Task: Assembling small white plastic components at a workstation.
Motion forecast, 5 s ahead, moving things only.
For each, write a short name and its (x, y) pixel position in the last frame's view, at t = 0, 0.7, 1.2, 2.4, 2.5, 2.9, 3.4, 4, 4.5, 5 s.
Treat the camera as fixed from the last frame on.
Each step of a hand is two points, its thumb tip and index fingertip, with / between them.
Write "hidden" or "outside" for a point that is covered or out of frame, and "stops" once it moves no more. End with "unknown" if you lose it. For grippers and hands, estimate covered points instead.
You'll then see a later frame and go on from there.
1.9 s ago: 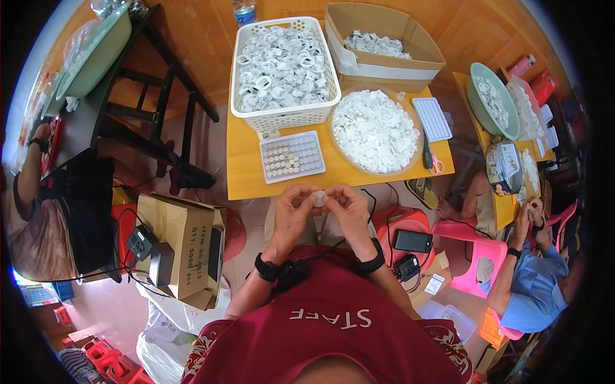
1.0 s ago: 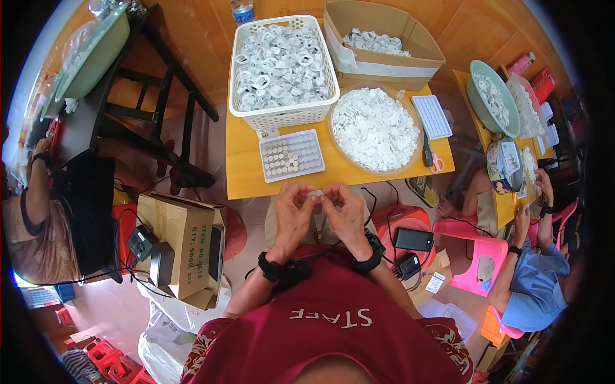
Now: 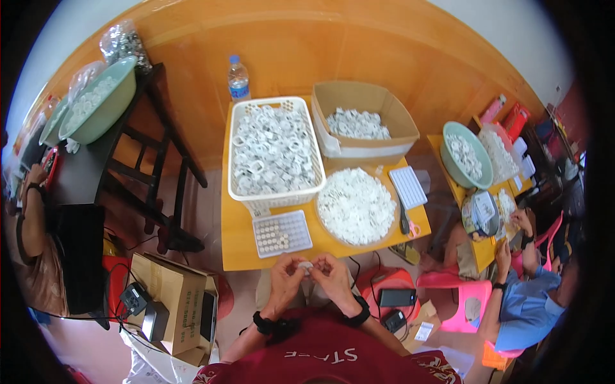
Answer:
round white plastic housing: hidden hidden hidden (298, 272) (297, 272) (280, 277) (273, 272) (291, 254) (298, 253) (298, 259)
left hand: (304, 267)/(305, 261) (245, 245)/(245, 245) (242, 242)/(242, 241) (290, 277)/(294, 261) (290, 277)/(294, 261) (274, 280)/(278, 266) (264, 272)/(272, 261) (280, 252)/(292, 245) (290, 251)/(299, 243) (291, 254)/(300, 247)
right hand: (311, 269)/(311, 265) (304, 164)/(302, 157) (267, 168)/(266, 159) (309, 270)/(308, 268) (308, 272)/(307, 270) (301, 255)/(302, 256) (291, 228)/(290, 227) (307, 243)/(306, 238) (308, 255)/(306, 249) (306, 259)/(303, 254)

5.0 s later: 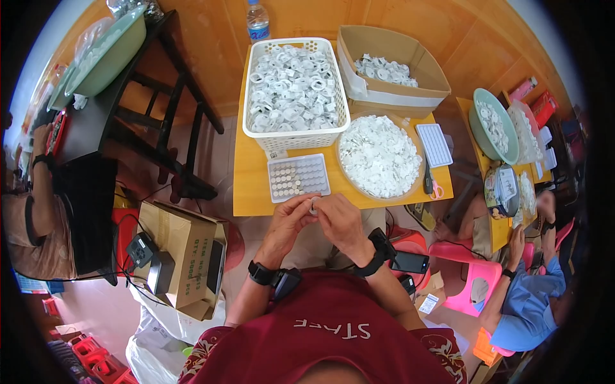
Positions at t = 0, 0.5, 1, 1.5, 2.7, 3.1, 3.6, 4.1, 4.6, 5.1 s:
round white plastic housing: (313, 208) (305, 209) (284, 208) (291, 208) (308, 211) (315, 207) (322, 206) (327, 207) (329, 211) (330, 213)
left hand: (306, 202)/(316, 195) (296, 205)/(308, 199) (272, 204)/(285, 199) (278, 204)/(292, 198) (300, 206)/(310, 199) (307, 202)/(318, 197) (315, 201)/(325, 196) (323, 203)/(330, 197) (323, 207)/(332, 202) (321, 209)/(331, 204)
right hand: (322, 209)/(319, 203) (316, 208)/(314, 204) (305, 186)/(306, 185) (308, 185)/(307, 181) (315, 210)/(313, 205) (322, 208)/(321, 202) (329, 206)/(327, 202) (332, 205)/(335, 202) (332, 210)/(339, 201) (389, 184)/(391, 176)

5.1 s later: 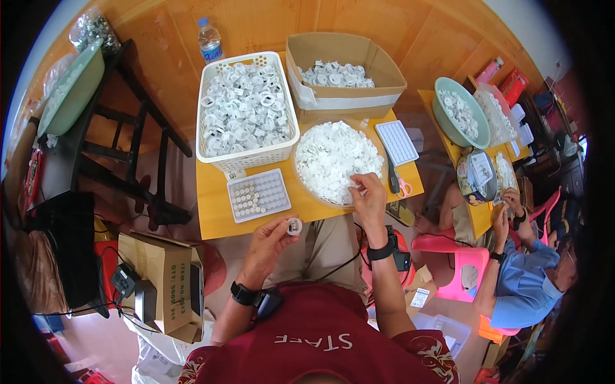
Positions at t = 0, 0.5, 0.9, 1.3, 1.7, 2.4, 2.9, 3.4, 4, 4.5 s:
round white plastic housing: (294, 227) (296, 230) (296, 232) (297, 227) (297, 229) (301, 227) (303, 226) (305, 226) (303, 226) (316, 226)
small white plastic cover: hidden hidden (352, 175) (334, 194) (299, 229) (301, 227) hidden hidden hidden hidden
left hand: (284, 223)/(294, 217) (285, 227)/(296, 221) (285, 228)/(296, 222) (287, 223)/(298, 218) (287, 225)/(298, 218) (292, 222)/(302, 216) (298, 226)/(305, 218) (303, 226)/(307, 218) (300, 224)/(303, 214) (311, 230)/(314, 215)
right hand: (352, 189)/(353, 180) (347, 188)/(347, 180) (352, 180)/(352, 171) (337, 197)/(332, 188) (306, 230)/(302, 224) (310, 227)/(307, 223) (308, 227)/(307, 221) (310, 226)/(313, 222) (308, 222)/(311, 219) (321, 228)/(321, 218)

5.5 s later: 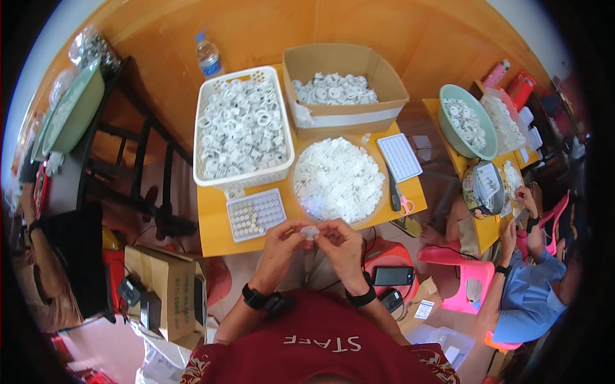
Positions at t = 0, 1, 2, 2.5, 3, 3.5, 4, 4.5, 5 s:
round white plastic housing: hidden hidden (264, 209) (288, 241) (286, 263) (253, 254) (245, 251) (260, 249) (267, 250)
left hand: (304, 236)/(311, 225) (225, 229)/(223, 221) (228, 232)/(233, 220) (276, 239)/(285, 225) (279, 255)/(287, 248) (241, 254)/(253, 245) (231, 248)/(245, 240) (250, 244)/(260, 237) (257, 246)/(266, 240)
right hand: (316, 236)/(319, 228) (307, 120)/(306, 112) (285, 219)/(272, 215) (301, 254)/(299, 241) (286, 276)/(283, 252) (270, 244)/(273, 235) (269, 228)/(269, 224) (267, 249)/(263, 243) (274, 250)/(273, 246)

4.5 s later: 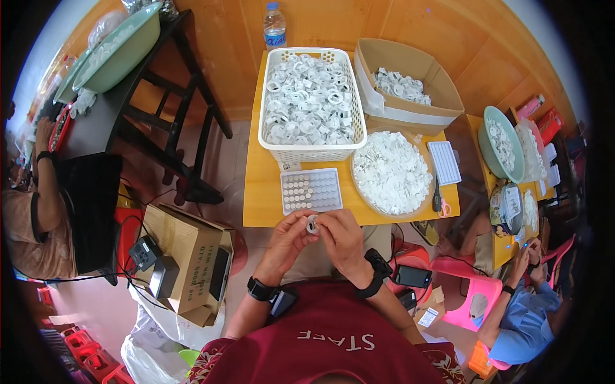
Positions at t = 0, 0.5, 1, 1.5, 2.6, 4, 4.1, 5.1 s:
round white plastic housing: (313, 225) (319, 227) (323, 234) (301, 228) (313, 228) (335, 233) stops
left hand: (303, 218)/(312, 213) (309, 221)/(318, 216) (313, 228)/(322, 224) (289, 221)/(300, 218) (302, 221)/(312, 217) (325, 226)/(334, 223) stops
right hand: (322, 226)/(321, 218) (327, 227)/(327, 224) (327, 231)/(330, 225) (315, 193)/(313, 189) (324, 228)/(319, 220) (351, 220)/(353, 217) (362, 211)/(363, 208) (379, 203)/(375, 193)

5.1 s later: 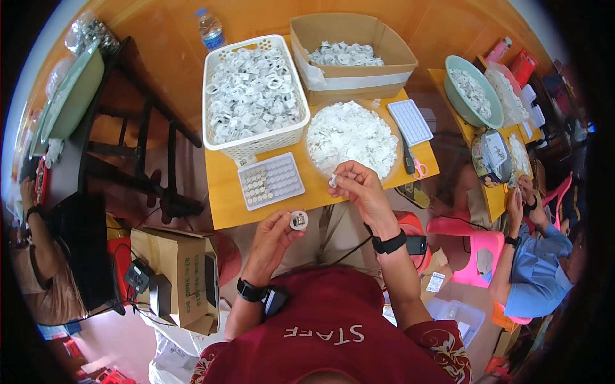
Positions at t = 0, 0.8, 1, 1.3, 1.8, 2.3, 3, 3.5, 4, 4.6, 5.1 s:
round white plastic housing: (299, 220) (299, 221) (299, 221) (300, 223) (301, 223) (302, 216) (304, 217) (306, 217) (308, 219) (298, 217) (318, 168)
small white plastic cover: (333, 180) (301, 220) (300, 221) (301, 222) (302, 222) hidden hidden hidden hidden hidden hidden
left hand: (286, 215)/(297, 212) (289, 215)/(300, 210) (290, 216)/(300, 211) (291, 215)/(301, 211) (293, 217)/(302, 211) (299, 217)/(301, 208) (300, 217)/(302, 210) (302, 222)/(303, 208) (301, 229)/(305, 213) (290, 221)/(292, 211) (269, 204)/(267, 196)
right hand: (339, 179)/(333, 169) (311, 220)/(306, 213) (310, 222)/(304, 216) (310, 222)/(305, 216) (309, 221)/(305, 217) (308, 218)/(309, 211) (304, 216)/(309, 213) (311, 213)/(311, 207) (313, 221)/(312, 214) (305, 217)/(306, 212) (329, 167)/(327, 160)

